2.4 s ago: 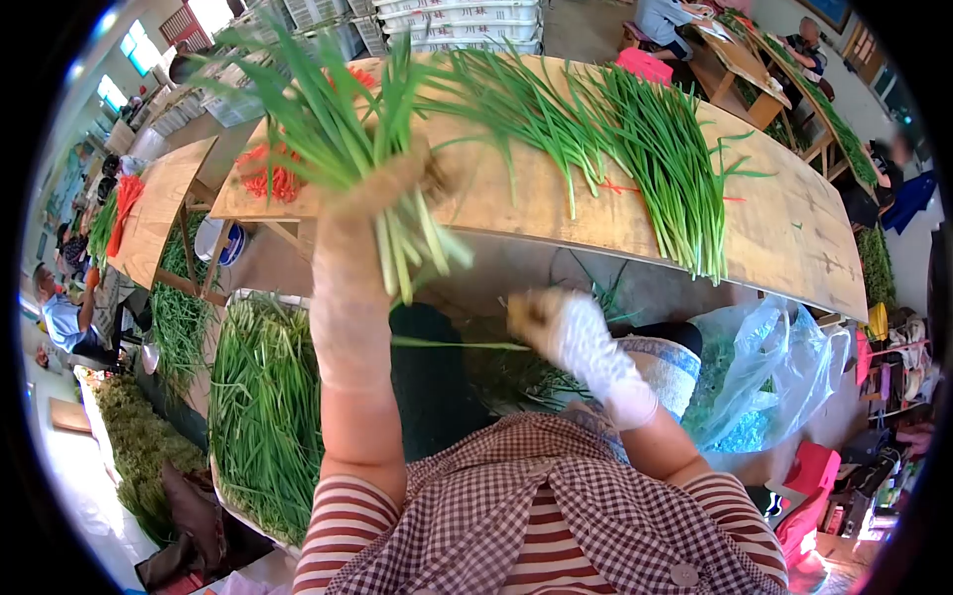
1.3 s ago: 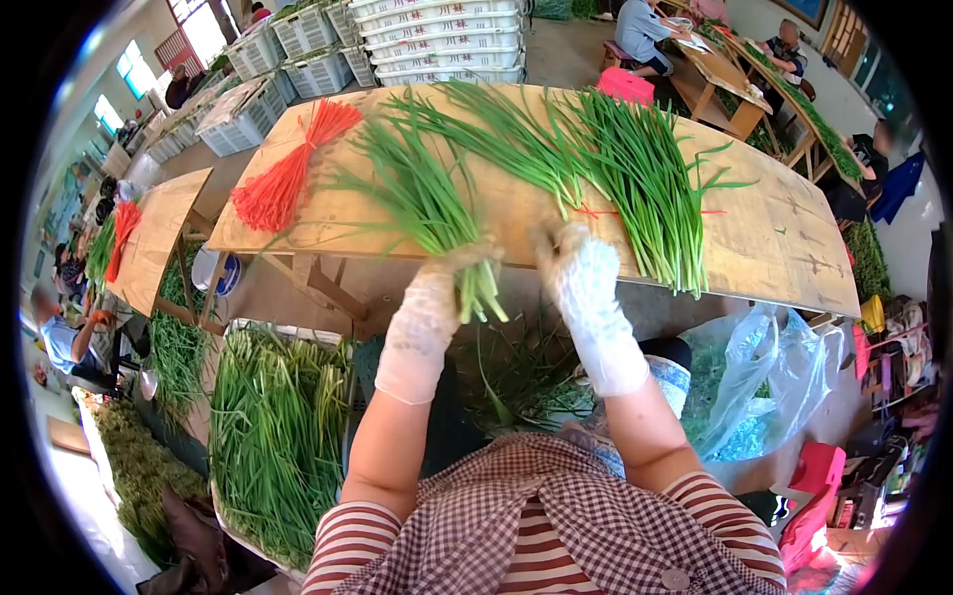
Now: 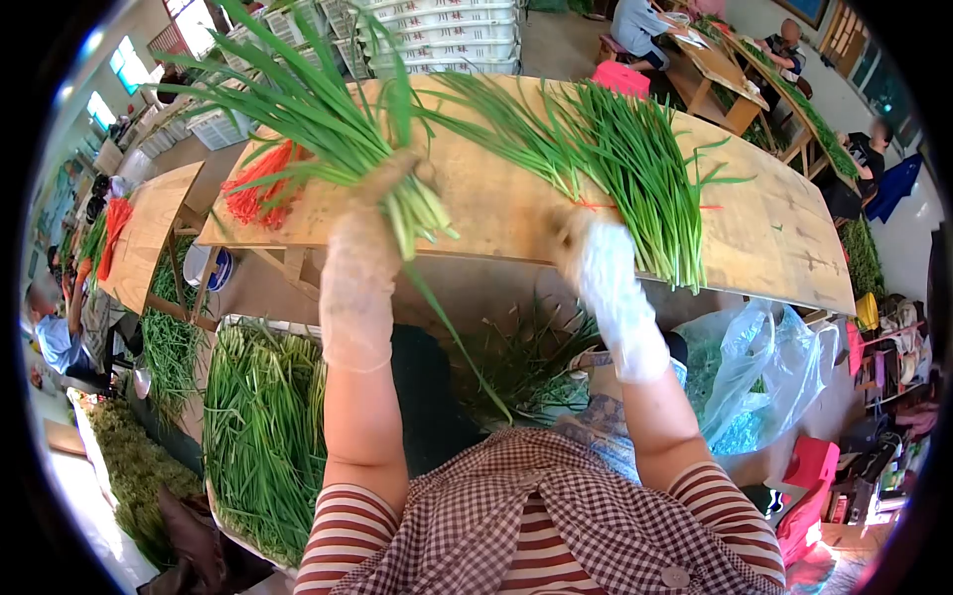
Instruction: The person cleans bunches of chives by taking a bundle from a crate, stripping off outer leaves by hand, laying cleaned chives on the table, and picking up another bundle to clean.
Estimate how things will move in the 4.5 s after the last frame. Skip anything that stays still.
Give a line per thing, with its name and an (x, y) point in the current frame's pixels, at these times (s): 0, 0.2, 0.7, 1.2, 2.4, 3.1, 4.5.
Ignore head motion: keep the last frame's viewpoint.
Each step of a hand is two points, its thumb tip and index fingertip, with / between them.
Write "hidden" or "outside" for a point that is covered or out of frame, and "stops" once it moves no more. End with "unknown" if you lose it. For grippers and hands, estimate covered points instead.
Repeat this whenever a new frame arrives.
bunch of green chives: (345, 141) (396, 180) (395, 216) (410, 221) (427, 224) (404, 197) (388, 201)
loose chive stalks: (524, 137) (514, 129) (524, 132) (524, 132) (524, 132) (518, 121) (490, 128)
left hand: (411, 166)/(419, 161) (442, 209)/(442, 212) (460, 258)/(468, 256) (459, 282)/(469, 278) (475, 290)/(472, 278) (450, 243)/(452, 240) (445, 237)/(453, 235)
right hand: (550, 236)/(559, 233) (565, 171)/(573, 172) (508, 273)/(500, 271) (495, 270)/(487, 273) (493, 303)/(499, 302) (566, 166)/(580, 168) (540, 157)/(551, 159)

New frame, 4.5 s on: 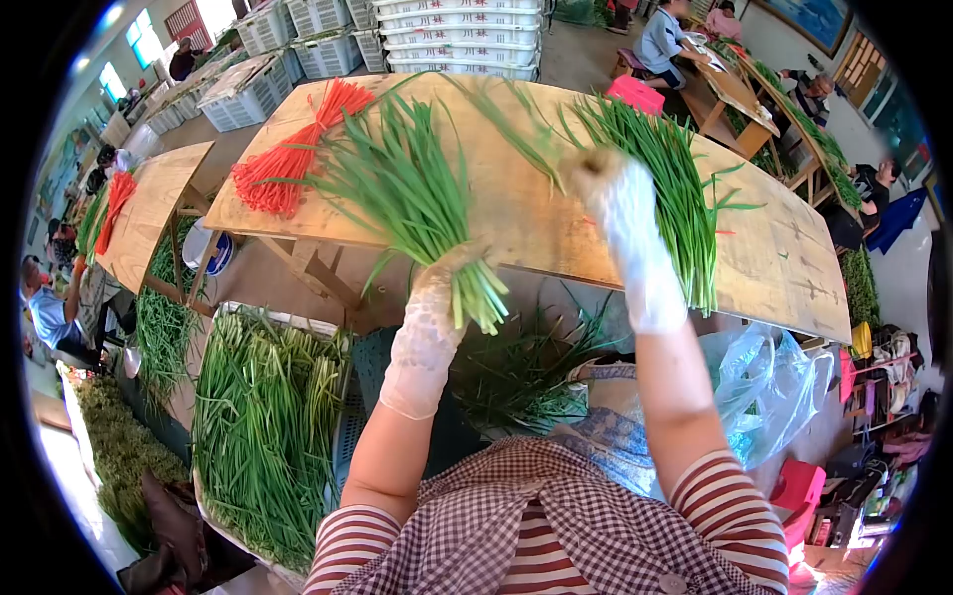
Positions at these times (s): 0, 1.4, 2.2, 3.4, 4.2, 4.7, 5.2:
bunch of green chives: (417, 201) (417, 192) (460, 125) (526, 115) (469, 211) (480, 213) (478, 222)
left hand: (473, 244)/(480, 241) (462, 248)/(465, 236) (516, 194)/(509, 190) (564, 185)/(536, 140) (530, 280)/(527, 272) (545, 278)/(552, 270) (523, 326)/(524, 313)
right hand: (572, 171)/(582, 174) (559, 173)/(572, 172) (564, 217)/(567, 188) (506, 224)/(545, 168) (530, 252)/(549, 237) (574, 333)/(575, 315) (502, 375)/(509, 325)

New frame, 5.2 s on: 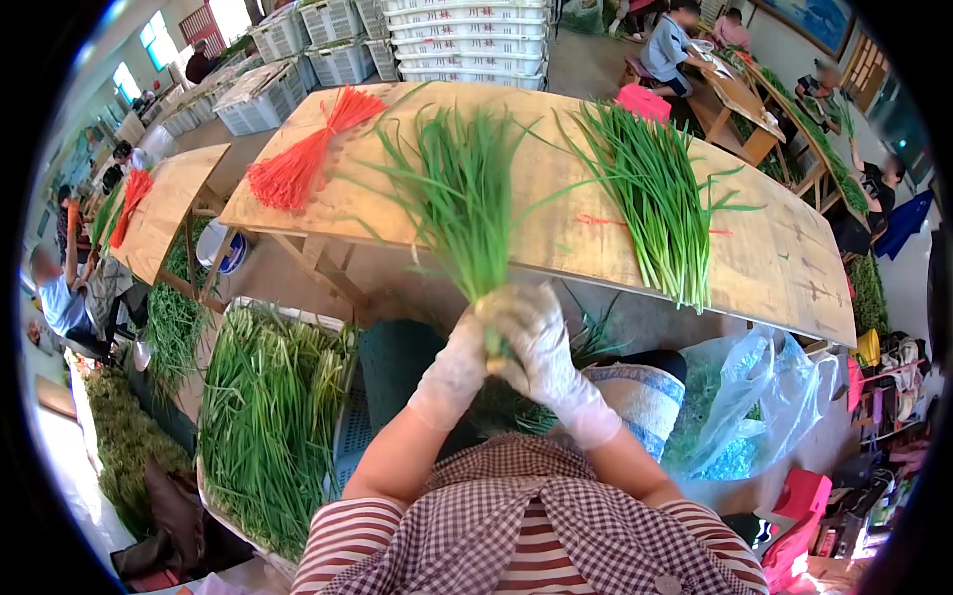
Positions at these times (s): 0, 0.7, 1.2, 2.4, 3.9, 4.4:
bunch of green chives: (469, 216) (428, 237) (428, 241) (410, 241) (658, 86) (689, 197)
left hand: (511, 314)/(513, 302) (438, 371)/(446, 363) (449, 369)/(455, 358) (419, 361)/(430, 357) (702, 115)/(696, 113) (672, 156)/(672, 129)
right hand: (489, 359)/(496, 311) (478, 143)/(480, 132) (428, 208)/(444, 222) (535, 177)/(538, 171) (673, 232)/(703, 184) (688, 259)/(692, 259)

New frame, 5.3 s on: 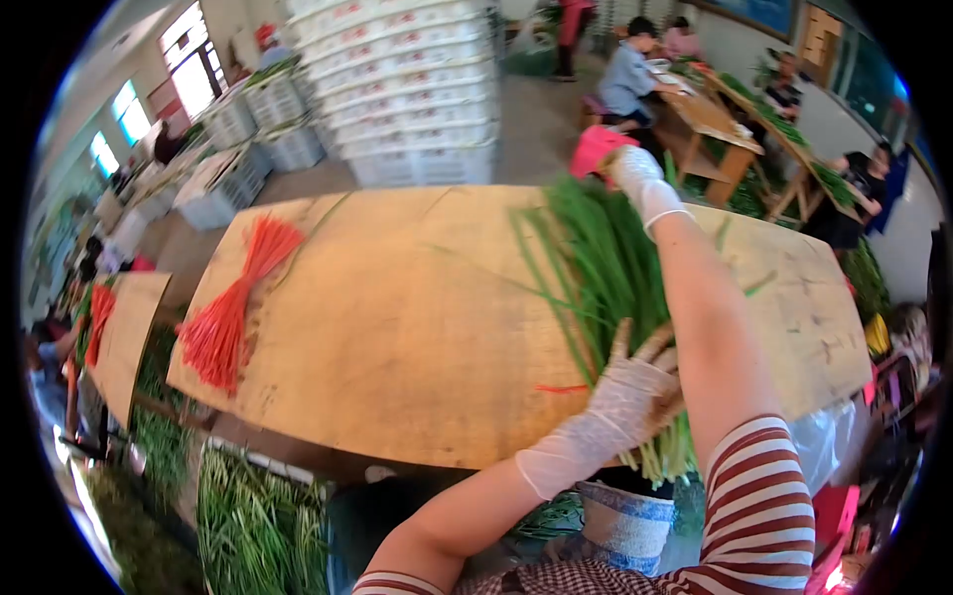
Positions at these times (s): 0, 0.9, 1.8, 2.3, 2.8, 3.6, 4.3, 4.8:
thick bunch of untrimmed chives: hidden hidden (290, 549) (286, 550) (274, 566) (196, 582) outside outside
left hand: (678, 398)/(691, 365) (632, 428)/(648, 396) (308, 559)/(271, 541) (265, 547)/(241, 536) (239, 568)/(225, 557) (285, 587)/(276, 565) (275, 565)/(266, 552) (304, 551)/(286, 536)
right hand: (602, 172)/(608, 172) (523, 385)/(508, 366) (305, 562)/(310, 539) (252, 536)/(260, 514) (255, 556)/(255, 529) outside/(187, 575) (293, 563)/(299, 556) (309, 559)/(313, 548)

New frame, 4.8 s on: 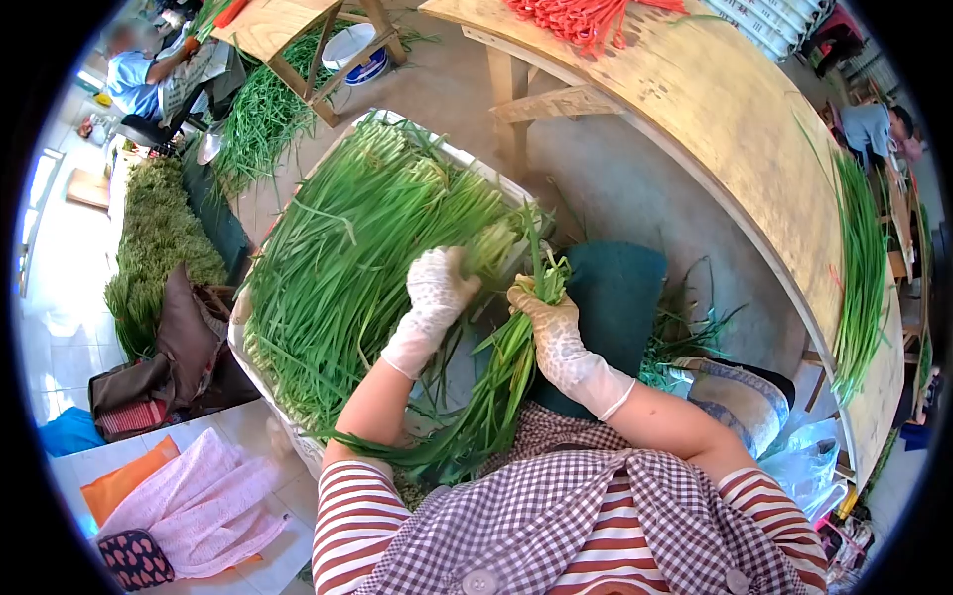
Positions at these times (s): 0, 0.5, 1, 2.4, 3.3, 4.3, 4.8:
thick bunch of untrimmed chives: (503, 372) (486, 327) (474, 309) (441, 317) (520, 114) (352, 3) outside
left hand: (476, 281)/(463, 253) (467, 285)/(466, 256) (471, 274)/(473, 257) (479, 282)/(500, 249) (412, 371)/(420, 346) (515, 254)/(522, 200) (337, 309)/(325, 273)
right hand: (512, 293)/(522, 280) (484, 264)/(498, 249) (485, 269)/(498, 245) (447, 305)/(454, 278) outside unknown

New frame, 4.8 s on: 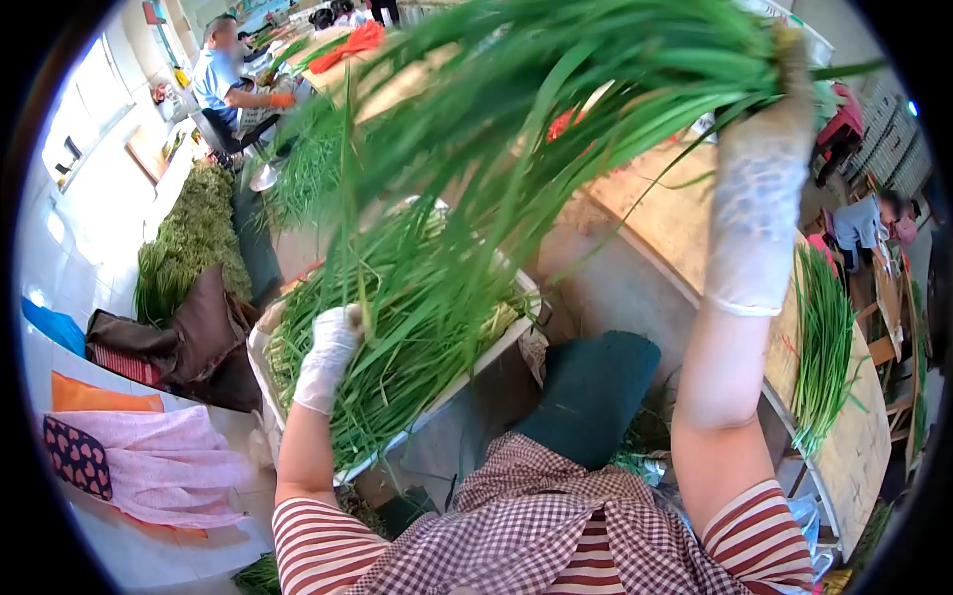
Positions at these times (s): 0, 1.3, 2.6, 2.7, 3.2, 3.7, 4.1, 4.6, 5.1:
thick bunch of untrimmed chives: (581, 89) (749, 273) (797, 180) (834, 194) (684, 298) (666, 312) (705, 371) (691, 369) (696, 356)
left hand: (372, 329)/(370, 300) (660, 351)/(669, 364) (846, 179)/(830, 148) (881, 195)/(863, 167) (694, 390)/(685, 342) (696, 342)/(685, 322) (706, 305)/(709, 287) (659, 272)/(645, 296) (673, 282)/(661, 302)
right hand: (781, 31)/(731, 17) (724, 358)/(748, 355) (762, 199)/(780, 161) (791, 211)/(800, 181) (689, 370)/(707, 342) (674, 379)/(689, 357) (739, 406)/(731, 385) (731, 423)/(736, 411) (727, 404)/(726, 394)

